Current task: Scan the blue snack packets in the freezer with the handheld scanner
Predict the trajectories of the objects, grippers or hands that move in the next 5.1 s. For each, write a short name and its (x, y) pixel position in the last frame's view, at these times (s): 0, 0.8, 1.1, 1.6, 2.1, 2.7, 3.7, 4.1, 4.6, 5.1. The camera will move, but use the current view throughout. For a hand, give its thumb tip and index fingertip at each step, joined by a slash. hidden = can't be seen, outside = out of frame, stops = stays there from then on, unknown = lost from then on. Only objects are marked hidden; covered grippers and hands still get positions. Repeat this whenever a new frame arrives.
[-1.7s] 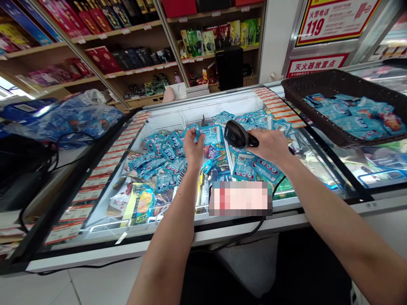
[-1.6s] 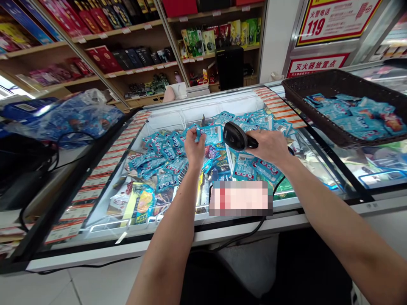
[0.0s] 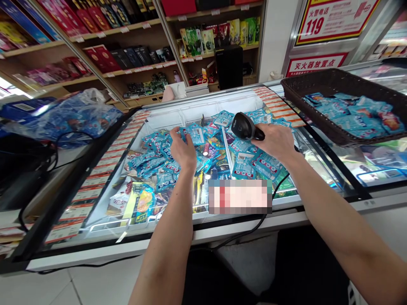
black handheld barcode scanner: (247, 128) (247, 129) (247, 129) (247, 129) (247, 128) (246, 128) (236, 141) (237, 139) (239, 137) (242, 132)
blue snack packet: (244, 164) (244, 164) (244, 164) (244, 164) (241, 156) (210, 137) (211, 137) (208, 136) (196, 140) hidden
left hand: (187, 136)/(180, 128) (199, 141)/(198, 137) (195, 141)/(194, 136) (230, 150)/(226, 144) (240, 164)/(235, 146) (210, 135)/(202, 126) (205, 135)/(203, 127) (200, 135)/(199, 127) (210, 144)/(211, 139) (192, 144)/(196, 139)
right hand: (253, 138)/(256, 131) (253, 139)/(256, 131) (253, 139)/(256, 132) (253, 139)/(257, 131) (253, 138)/(257, 131) (252, 138)/(255, 131) (246, 146)/(244, 140) (246, 146)/(245, 138) (248, 145)/(248, 136) (250, 142)/(252, 133)

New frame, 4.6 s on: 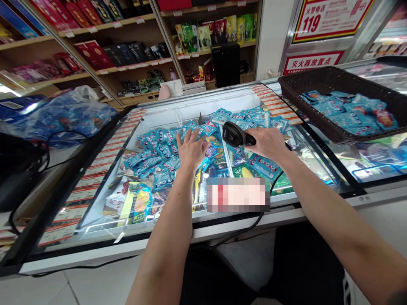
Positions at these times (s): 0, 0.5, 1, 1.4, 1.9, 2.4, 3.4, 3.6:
black handheld barcode scanner: (237, 136) (240, 130) (241, 128) (240, 128) (239, 130) (239, 132) (234, 136) (234, 136)
blue snack packet: hidden (220, 116) (221, 114) (220, 119) (210, 127) stops
left hand: (207, 142)/(209, 137) (189, 142)/(193, 137) (216, 111)/(214, 107) (226, 117)/(221, 113) (216, 133)/(214, 128) (205, 133)/(196, 130) (208, 132)/(203, 132) (208, 133)/(203, 132)

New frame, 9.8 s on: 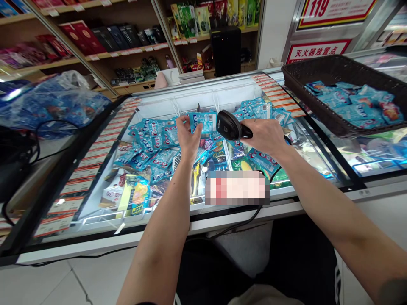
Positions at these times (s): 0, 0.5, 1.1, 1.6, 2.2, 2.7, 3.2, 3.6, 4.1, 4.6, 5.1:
black handheld barcode scanner: (232, 127) (235, 125) (237, 122) (235, 124) (234, 128) (234, 129) (239, 121) (244, 116) stops
blue snack packet: (203, 122) (193, 126) hidden hidden hidden hidden hidden hidden hidden hidden hidden
blue snack packet: hidden hidden hidden (213, 130) (207, 122) (209, 122) (197, 120) hidden hidden hidden hidden
blue snack packet: hidden hidden hidden hidden hidden hidden hidden hidden (229, 130) (226, 131) (220, 128)
left hand: (202, 122)/(190, 119) (209, 133)/(209, 127) (216, 135)/(217, 126) (221, 135)/(211, 132) (200, 122)/(199, 122) (201, 123)/(201, 123) (192, 121)/(185, 114) (218, 127)/(214, 114) (234, 136)/(236, 127) (234, 140)/(228, 122) (213, 125)/(209, 121)
right hand: (241, 134)/(242, 127) (244, 132)/(245, 125) (246, 132)/(248, 124) (244, 133)/(246, 125) (242, 136)/(243, 127) (242, 136)/(243, 129) (246, 131)/(249, 123) (250, 126)/(255, 119) stops

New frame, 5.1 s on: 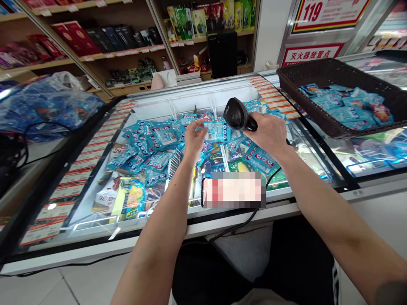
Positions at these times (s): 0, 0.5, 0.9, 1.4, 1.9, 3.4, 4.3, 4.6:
black handheld barcode scanner: (238, 116) (232, 127) (229, 132) (227, 132) (237, 121) (238, 120) (231, 130) (233, 127)
blue snack packet: (216, 130) (206, 122) (207, 115) (208, 116) hidden hidden hidden hidden
blue snack packet: hidden hidden hidden hidden (223, 132) (212, 127) (207, 126) (202, 123)
left hand: (209, 127)/(205, 123) (198, 123)/(200, 121) (202, 126)/(202, 116) (202, 124)/(201, 116) (203, 130)/(201, 121) (211, 131)/(202, 121) (204, 128)/(198, 119) (196, 125)/(190, 115)
right hand: (245, 128)/(250, 120) (240, 135)/(242, 126) (238, 140)/(237, 132) (237, 140)/(238, 132) (244, 130)/(247, 123) (244, 129)/(248, 122) (240, 137)/(242, 130) (242, 135)/(243, 128)

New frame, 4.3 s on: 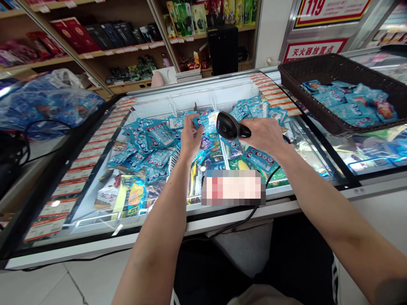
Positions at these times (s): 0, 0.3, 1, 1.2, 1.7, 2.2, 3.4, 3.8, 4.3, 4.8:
black handheld barcode scanner: (231, 127) (233, 124) (237, 120) (238, 119) (238, 119) (238, 118) (232, 126) (231, 127) (233, 123) (236, 121)
blue snack packet: (207, 124) (202, 120) (190, 123) (182, 121) (178, 120) (178, 120) hidden hidden hidden hidden
blue snack packet: hidden hidden (217, 123) (217, 123) (217, 123) (213, 125) (204, 119) (204, 119) (198, 121) hidden
left hand: (204, 125)/(198, 116) (196, 123)/(189, 112) (204, 132)/(207, 126) (201, 133)/(205, 131) (210, 127)/(213, 119) (213, 128)/(209, 126) (197, 120)/(191, 116) (197, 120)/(196, 119) (192, 121)/(190, 119) (193, 128)/(192, 115)
right hand: (240, 135)/(242, 128) (242, 133)/(243, 126) (245, 130)/(248, 122) (246, 129)/(248, 122) (245, 129)/(249, 122) (245, 129)/(248, 122) (240, 133)/(243, 128) (240, 134)/(242, 129) (242, 132)/(243, 126) (244, 131)/(247, 123)

